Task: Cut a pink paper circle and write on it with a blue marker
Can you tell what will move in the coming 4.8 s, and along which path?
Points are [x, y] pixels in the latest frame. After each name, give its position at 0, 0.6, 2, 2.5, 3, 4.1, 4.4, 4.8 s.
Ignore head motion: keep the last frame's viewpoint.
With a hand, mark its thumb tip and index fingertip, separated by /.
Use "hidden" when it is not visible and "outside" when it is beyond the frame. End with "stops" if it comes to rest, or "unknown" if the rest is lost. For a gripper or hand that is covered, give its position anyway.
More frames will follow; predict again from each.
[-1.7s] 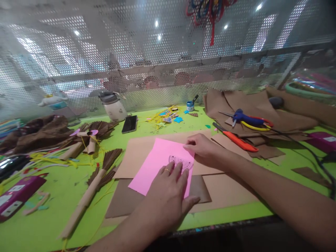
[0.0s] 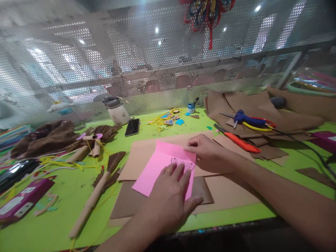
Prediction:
pink paper sheet: [163, 169] [158, 174] [166, 171] [172, 163] [182, 151] [175, 151] [176, 158] [191, 184]
clear plastic protractor: [183, 165] hidden [183, 166] [179, 160] [181, 158] hidden hidden hidden
left hand: [201, 200]/[191, 169] [203, 201]/[193, 179] [187, 181]/[181, 177] [180, 168]/[173, 157] [187, 164]/[184, 153] [160, 140]/[157, 132] [134, 129]/[142, 130] [165, 150]/[158, 155]
right hand: [185, 150]/[193, 155] [183, 163]/[184, 170] [185, 156]/[192, 158] unknown

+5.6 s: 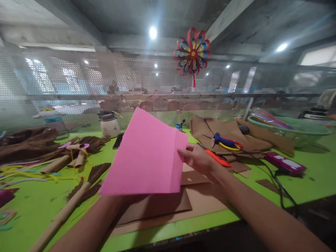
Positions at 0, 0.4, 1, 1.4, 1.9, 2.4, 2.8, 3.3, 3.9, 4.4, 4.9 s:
pink paper sheet: [147, 157] [164, 151] [166, 157] [167, 144] [160, 145] [160, 148] [156, 154] [162, 157] stops
red and yellow scissors: [227, 145] [227, 145] [227, 145] [227, 145] [227, 145] [227, 145] [227, 145] [227, 145] [226, 142] [224, 143] [219, 141]
right hand: [177, 150]/[172, 148] [178, 147]/[176, 144] [181, 147]/[180, 149] [181, 143]/[179, 143] [168, 156]/[165, 166] [166, 161]/[162, 178] [169, 157]/[169, 168] unknown

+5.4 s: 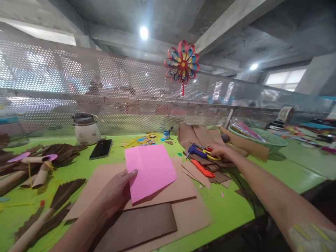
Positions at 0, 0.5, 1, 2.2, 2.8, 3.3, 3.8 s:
pink paper sheet: [150, 170] [150, 170] [144, 158] [126, 156] [126, 156] [127, 155] [133, 158]
red and yellow scissors: [209, 153] [212, 159] [230, 191] [126, 228] [127, 227] [132, 221] [126, 224]
left hand: [141, 173]/[144, 169] [140, 173]/[142, 165] [130, 164]/[133, 157] [116, 160]/[115, 155] [116, 160]/[117, 154] [117, 160]/[119, 154] [122, 163]/[124, 156]

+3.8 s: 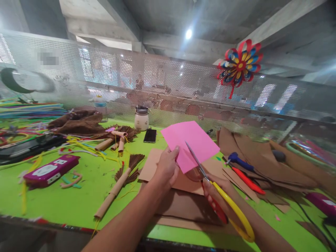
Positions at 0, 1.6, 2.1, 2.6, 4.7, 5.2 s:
pink paper sheet: [190, 144] [196, 148] [196, 151] [196, 154] [212, 170] [170, 133]
left hand: [182, 146]/[182, 141] [185, 151]/[188, 144] [189, 154]/[191, 146] [180, 146]/[184, 145] [198, 167]/[200, 164] [171, 139]/[171, 136]
right hand: [202, 179]/[206, 194] [198, 177]/[192, 180] [195, 177]/[197, 187] [197, 180]/[205, 194] unknown

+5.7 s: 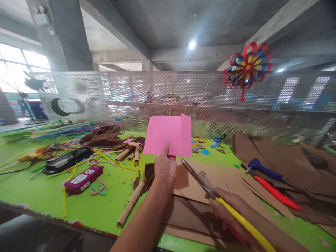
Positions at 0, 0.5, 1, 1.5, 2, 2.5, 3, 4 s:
pink paper sheet: [167, 135] [181, 139] [183, 139] [181, 139] [182, 140] [181, 140] [180, 140] [179, 142]
red and yellow scissors: [218, 201] [216, 191] [215, 189] stops
left hand: [167, 142]/[162, 137] [183, 147]/[179, 141] [188, 149]/[179, 140] [187, 149]/[179, 139] [187, 149]/[182, 141] [189, 149]/[179, 140] [188, 149]/[178, 140] [186, 151]/[180, 142]
right hand: [207, 198]/[209, 210] [206, 182]/[199, 186] [199, 184]/[194, 178] [199, 182]/[194, 176] [202, 182]/[197, 177] [206, 183]/[201, 181] [204, 181]/[199, 181] [204, 179]/[197, 181]

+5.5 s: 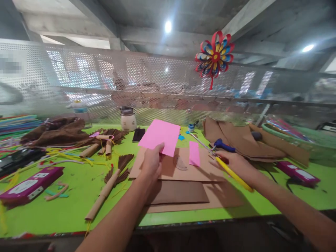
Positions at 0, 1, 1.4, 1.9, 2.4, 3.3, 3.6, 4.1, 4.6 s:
pink paper sheet: [160, 137] [185, 141] [219, 160] [226, 245] outside outside [235, 223] [213, 202] [211, 199]
red and yellow scissors: [218, 160] [200, 169] stops
stacked tan and brown paper sheets: [176, 174] [176, 174] [176, 174] [173, 172] [171, 173] [173, 166] [172, 163] [172, 161] hidden
left hand: [165, 144]/[160, 137] [175, 146]/[179, 149] [174, 198]/[186, 174] [161, 187]/[170, 181] [164, 171]/[168, 172] [171, 171]/[168, 167] [172, 164]/[171, 160] [166, 161]/[168, 164] unknown
right hand: [210, 165]/[211, 163] [199, 141]/[203, 144] [239, 162]/[234, 154] [271, 239]/[256, 229] outside [290, 243]/[278, 233] [274, 233]/[266, 220] [229, 202]/[222, 189] [230, 195]/[225, 185]

